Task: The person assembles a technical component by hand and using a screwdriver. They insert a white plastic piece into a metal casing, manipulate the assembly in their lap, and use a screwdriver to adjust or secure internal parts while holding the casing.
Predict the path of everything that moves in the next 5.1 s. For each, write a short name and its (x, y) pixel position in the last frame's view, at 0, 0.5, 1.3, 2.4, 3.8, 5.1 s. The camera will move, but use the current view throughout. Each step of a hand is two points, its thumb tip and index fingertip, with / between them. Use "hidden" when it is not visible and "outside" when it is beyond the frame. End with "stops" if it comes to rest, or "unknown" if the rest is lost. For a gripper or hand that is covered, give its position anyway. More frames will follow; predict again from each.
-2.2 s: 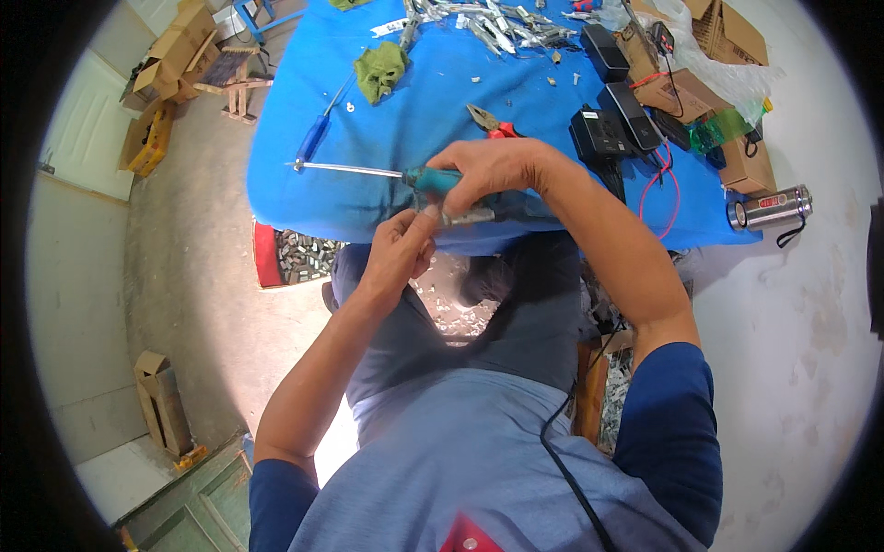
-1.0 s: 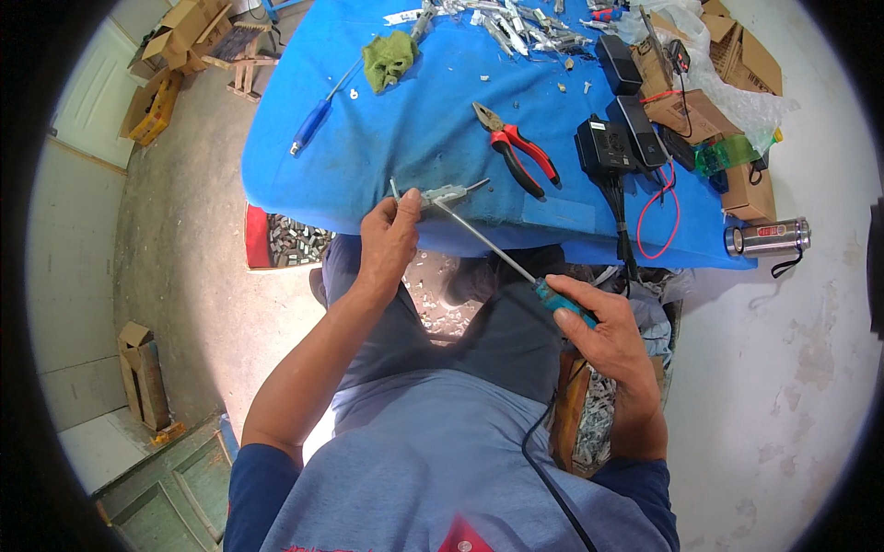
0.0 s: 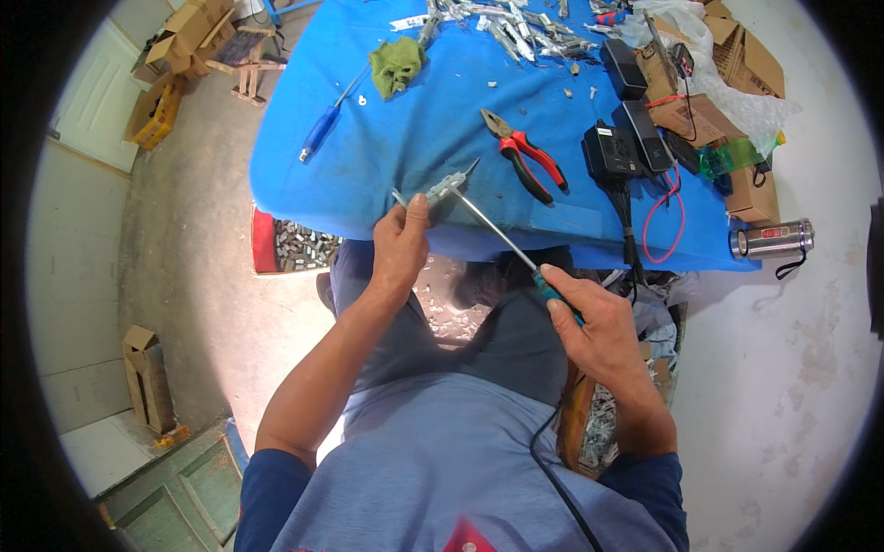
left hand: (420, 194)/(423, 223) (421, 200)/(424, 233) (415, 198)/(418, 229) (413, 206)/(423, 247) stops
right hand: (555, 305)/(550, 270) (567, 306)/(558, 271) (556, 298)/(549, 268) (559, 289)/(544, 268) (550, 299)/(540, 267) (563, 269)/(548, 251)

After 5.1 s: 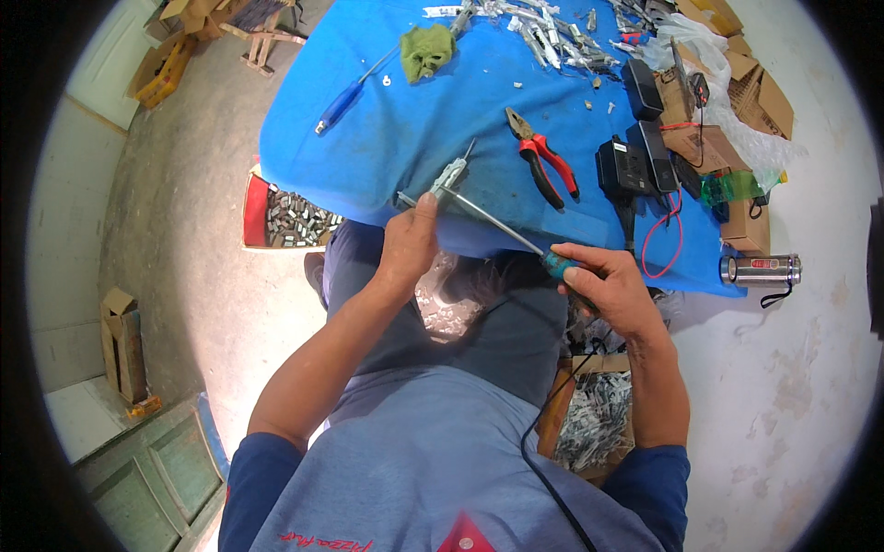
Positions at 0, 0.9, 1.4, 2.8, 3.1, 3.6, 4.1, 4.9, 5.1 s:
teal-handled screwdriver: (541, 254) (536, 247) (534, 249) (523, 260) (526, 261) (531, 265) (542, 262) (543, 271) (553, 273)
silver metal casing assembly: (443, 182) (436, 177) (438, 182) (432, 185) (435, 185) (440, 190) (446, 192) (452, 195) (461, 196)
left hand: (431, 192)/(428, 234) (424, 192)/(421, 234) (423, 196)/(417, 240) (407, 188)/(413, 234) (409, 187)/(412, 230) (418, 194)/(418, 228) (425, 198)/(425, 229) (424, 205)/(426, 234) (438, 203)/(437, 231)
right hand: (570, 275)/(555, 255) (559, 276)/(552, 253) (556, 280)/(551, 248) (550, 282)/(537, 261) (556, 274)/(539, 261) (564, 275)/(544, 263) (571, 274)/(553, 260) (576, 279)/(556, 267) (581, 286)/(566, 269)

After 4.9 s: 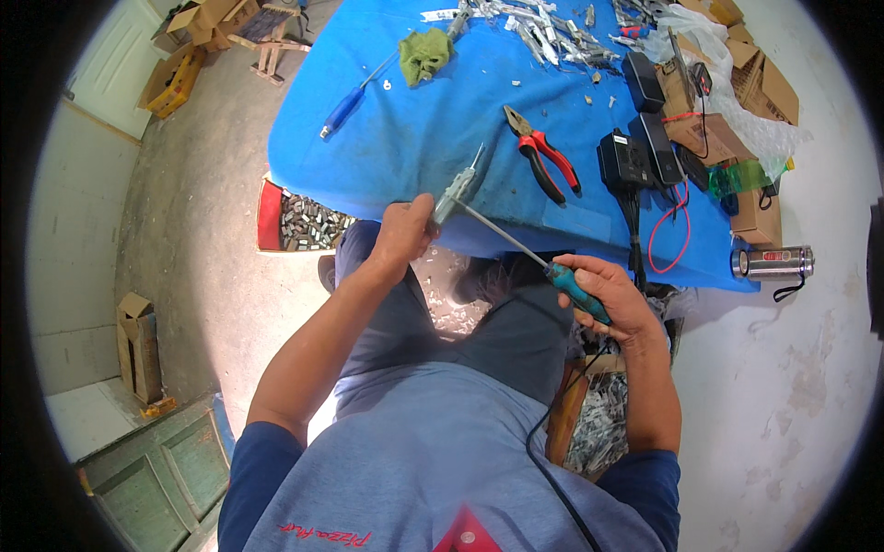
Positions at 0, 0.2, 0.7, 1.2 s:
right hand: (578, 272)/(559, 261) (584, 279)/(570, 263) (575, 288)/(566, 266) (539, 288)/(544, 264)

